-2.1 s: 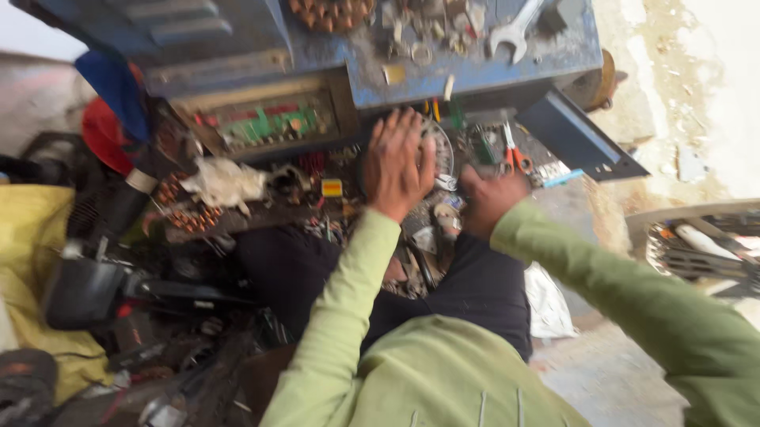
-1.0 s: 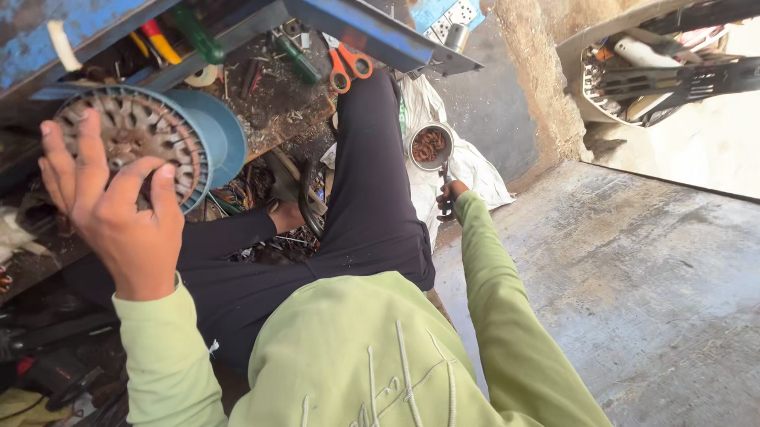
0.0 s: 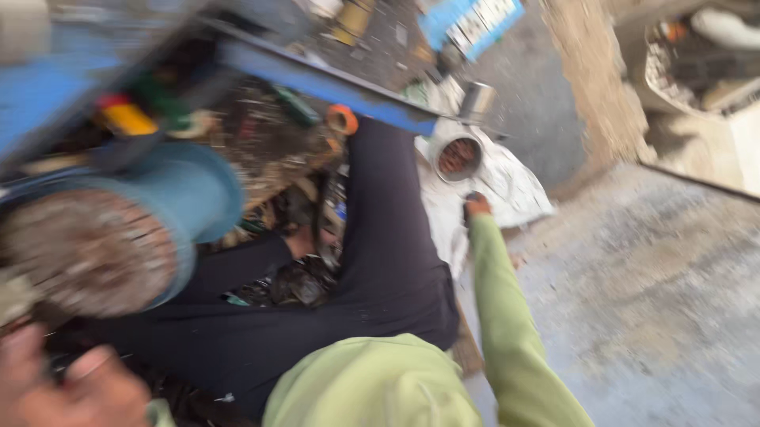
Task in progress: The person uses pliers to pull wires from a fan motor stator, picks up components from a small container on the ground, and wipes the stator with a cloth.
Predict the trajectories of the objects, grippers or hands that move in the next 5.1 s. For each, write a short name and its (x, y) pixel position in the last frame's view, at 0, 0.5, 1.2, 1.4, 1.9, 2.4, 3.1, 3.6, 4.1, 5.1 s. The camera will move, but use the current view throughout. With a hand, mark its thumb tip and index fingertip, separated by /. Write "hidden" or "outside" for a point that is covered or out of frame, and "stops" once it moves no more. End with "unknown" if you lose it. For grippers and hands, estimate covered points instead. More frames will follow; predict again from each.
round slotted metal stator with shaft: (89, 251) (89, 251) (131, 285) (132, 285) (90, 339) outside outside outside outside outside
blue plastic spool: (178, 204) (178, 204) (178, 204) (178, 204) (178, 204) (178, 204) (178, 204) (178, 204) (178, 204) (453, 290)
blue-handled pliers: (471, 204) (357, 165) (328, 225) stops
right hand: (463, 199)/(463, 190) (363, 195)/(364, 160) (176, 293)/(162, 289) (180, 282)/(170, 276) (454, 209)/(454, 202) (369, 244)/(372, 231) (199, 265)/(192, 261) (462, 198)/(466, 191) (493, 214)/(510, 199) (513, 326)/(517, 285)

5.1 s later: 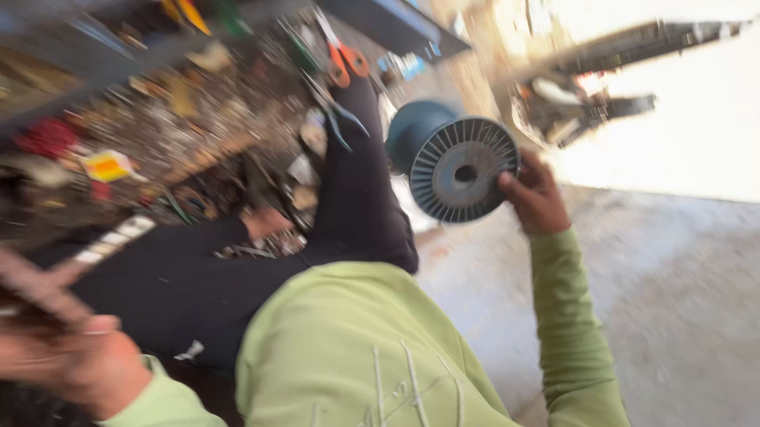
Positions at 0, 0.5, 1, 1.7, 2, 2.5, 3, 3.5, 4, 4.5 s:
round slotted metal stator with shaft: (42, 287) (91, 250) (139, 214) (170, 232) (164, 232) (180, 216) (228, 180) (211, 80) (221, 48) (218, 71)
blue plastic spool: (451, 164) (439, 230) (463, 182) (493, 142) (295, 105) (237, 109) stops
right hand: (501, 176)/(500, 149) (457, 248)/(451, 246) (463, 229)/(452, 220) (492, 156)/(495, 144) (360, 86)/(359, 70) (306, 59)/(302, 48) (278, 162)/(267, 150) (234, 53)/(245, 38) (262, 22)/outside (272, 189)/(266, 164)

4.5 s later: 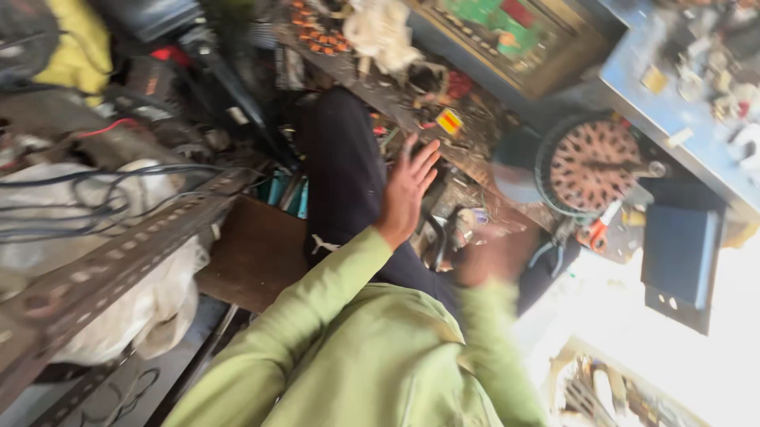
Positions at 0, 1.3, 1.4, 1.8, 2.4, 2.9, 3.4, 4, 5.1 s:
round slotted metal stator with shaft: (594, 166) (594, 166) (594, 166) (594, 166) (594, 166) (627, 267) (564, 185) (548, 168) (553, 173)
blue plastic spool: (532, 166) (532, 166) (532, 166) (532, 166) (532, 166) (542, 170) (236, 34) (201, 33) (180, 86)
left hand: (415, 167)/(432, 148) (440, 224)/(446, 215) (431, 221)/(438, 210) (403, 220)/(408, 214) (421, 197)/(431, 187) (523, 135)/(516, 158) (219, 69)/(231, 99) (237, 21)/(229, 37) (177, 99)/(205, 105)
right hand: (475, 220)/(496, 209) (620, 185)/(663, 182) (624, 160)/(669, 152) (596, 147)/(606, 126) (622, 197)/(656, 187) (667, 294)/(671, 285) (576, 195)/(588, 184) (563, 173)/(567, 178) (416, 258)/(413, 259)

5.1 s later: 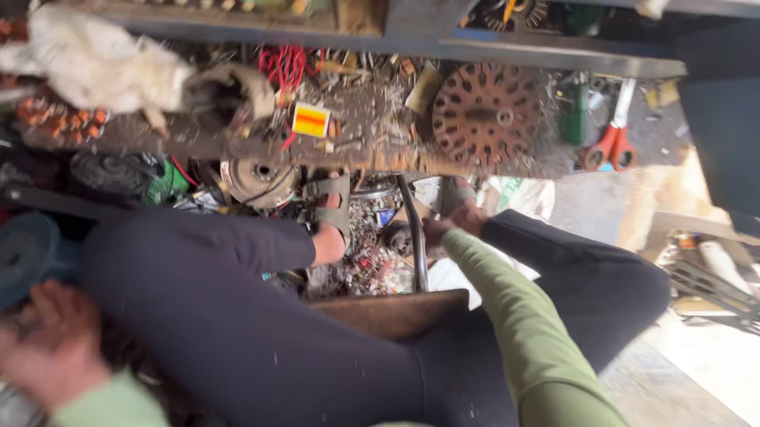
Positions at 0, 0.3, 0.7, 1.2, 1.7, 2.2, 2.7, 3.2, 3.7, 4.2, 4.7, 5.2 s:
round slotted metal stator with shaft: (487, 115) (487, 115) (487, 115) (487, 115) (488, 130) (420, 201) (387, 200) (380, 199) (408, 186) (420, 191) (424, 195) (407, 215)
dirty gray cloth: hidden (430, 206) (438, 191) (510, 245) (555, 282) (466, 203) (466, 191) (424, 220) (452, 206) (432, 245) (459, 250) (505, 243)
left hand: (27, 291)/(69, 266) (288, 144)/(292, 145) (338, 149)/(331, 143) (430, 228)/(421, 159) (430, 54)/(428, 115) (291, 171)/(321, 215) (282, 162)/(308, 211) (260, 157)/(293, 195) (305, 156)/(322, 200) (313, 153)/(325, 194) (443, 275)/(447, 261) (347, 223)/(405, 195)
right hand: (413, 240)/(412, 240) (386, 255)/(383, 257) (389, 226)/(383, 224) (544, 243)/(524, 229) (616, 291)/(596, 279) (461, 193)/(447, 182) (422, 230)/(427, 206) (412, 248)/(417, 240) (447, 226)/(449, 201) (454, 247)/(451, 226) (454, 235)/(454, 216) (558, 236)/(538, 225)

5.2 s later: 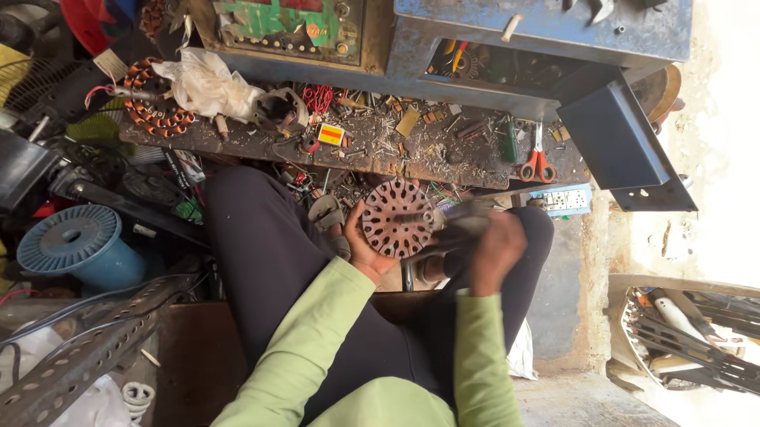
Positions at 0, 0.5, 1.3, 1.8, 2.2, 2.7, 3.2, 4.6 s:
round slotted metal stator with shaft: (398, 218) (399, 226) (398, 205) (434, 211) (443, 247) (444, 242) (427, 262) (373, 196)
dirty gray cloth: (465, 225) (424, 229) (420, 228) (490, 213) (465, 226) (475, 232) (447, 255) (382, 195)
left hand: (360, 200)/(398, 189) (374, 207)/(405, 194) (370, 198)/(398, 198) (403, 198)/(431, 176) (436, 210)/(459, 219) (430, 215)/(453, 210) (425, 223)/(450, 232) (367, 190)/(381, 170)
right hand: (498, 215)/(485, 212) (421, 241)/(419, 233) (401, 242)/(401, 226) (498, 227)/(480, 220) (524, 236)/(475, 231) (515, 241)/(487, 217) (450, 279)/(444, 243) (386, 218)/(384, 204)

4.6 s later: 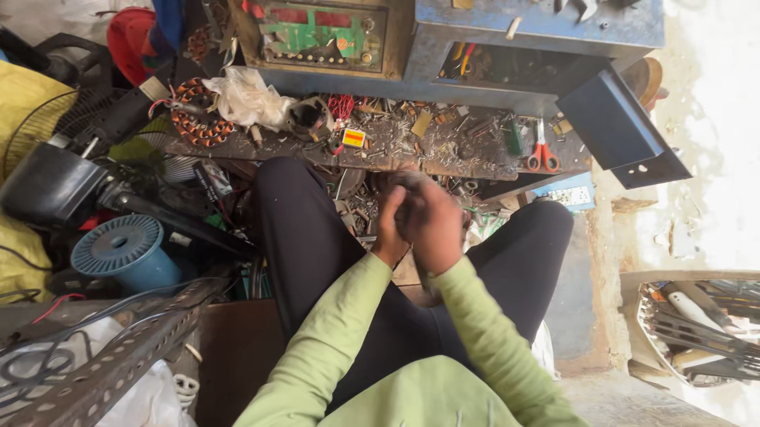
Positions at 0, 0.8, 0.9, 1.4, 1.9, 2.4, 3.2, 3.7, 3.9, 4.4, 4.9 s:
round slotted metal stator with shaft: (398, 196) (406, 205) (403, 204) (415, 203) (414, 202) (414, 205) (434, 230) (441, 240) (433, 245) (426, 245) (435, 226)
dirty gray cloth: (410, 190) (434, 173) (434, 196) (441, 219) (448, 241) (458, 239) (447, 170) (420, 178) (429, 178) (415, 199) (474, 142)
left hand: (391, 190)/(403, 172) (381, 184)/(410, 171) (377, 184)/(406, 171) (384, 183)/(417, 173) (387, 181)/(420, 166) (378, 185)/(415, 173) (409, 198)/(453, 201) (412, 203)/(452, 205) (411, 199)/(444, 205) (401, 208)/(436, 213) (406, 197)/(440, 198)
right hand: (413, 211)/(412, 199) (439, 215)/(435, 199) (436, 227)/(433, 215) (434, 239)/(431, 222) (445, 249)/(445, 241) (459, 229)/(461, 218) (461, 198)/(457, 190) (444, 214)/(442, 215) (435, 224)/(436, 222) (422, 233)/(407, 224) (501, 131)/(494, 127)

